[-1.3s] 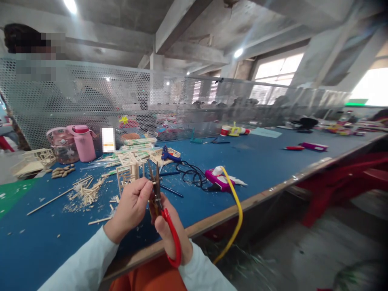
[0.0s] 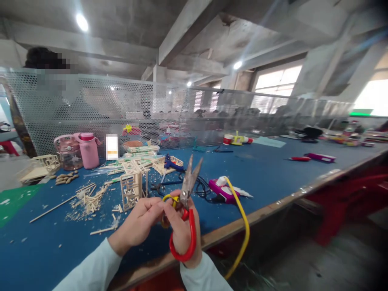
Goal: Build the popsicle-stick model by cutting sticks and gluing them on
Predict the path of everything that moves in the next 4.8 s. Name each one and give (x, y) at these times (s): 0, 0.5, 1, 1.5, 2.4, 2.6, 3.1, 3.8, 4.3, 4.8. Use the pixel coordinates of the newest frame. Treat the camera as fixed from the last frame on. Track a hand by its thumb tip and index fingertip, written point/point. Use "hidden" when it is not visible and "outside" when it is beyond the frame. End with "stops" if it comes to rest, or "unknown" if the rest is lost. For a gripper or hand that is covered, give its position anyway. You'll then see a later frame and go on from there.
red-handled scissors: (184, 206) (187, 209) (167, 217) (165, 221) (166, 225) (167, 225) (168, 227) (170, 223) (210, 214) (202, 207)
small wooden stick piece: (159, 198) (164, 202) (157, 192) (157, 194) (159, 197) (160, 198) (160, 199) (160, 200) (166, 213) (153, 203)
left hand: (165, 200)/(158, 221) (164, 200)/(156, 219) (155, 192)/(158, 201) (154, 195)/(156, 204) (155, 198)/(157, 204) (155, 199)/(158, 207) (155, 200)/(158, 208) (156, 200)/(158, 207) (163, 210)/(162, 222) (150, 206)/(156, 204)
right hand: (167, 200)/(170, 196) (166, 200)/(173, 192) (157, 214)/(156, 197) (159, 224)/(149, 198) (163, 237)/(148, 203) (164, 237)/(148, 203) (169, 230)/(149, 210) (167, 218)/(158, 207) (211, 213)/(209, 210) (200, 211)/(201, 204)

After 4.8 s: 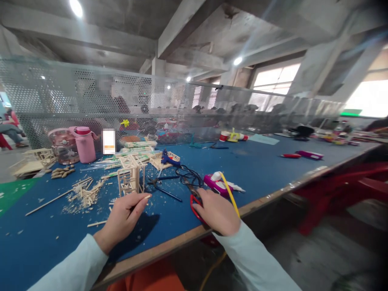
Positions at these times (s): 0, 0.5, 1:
small wooden stick piece: (149, 196) (151, 203) (135, 167)
left hand: (146, 199)/(152, 197) (149, 204)/(154, 210) (134, 167)/(136, 183)
right hand: (195, 204)/(196, 197) (202, 209)/(193, 209) (134, 169)/(131, 169)

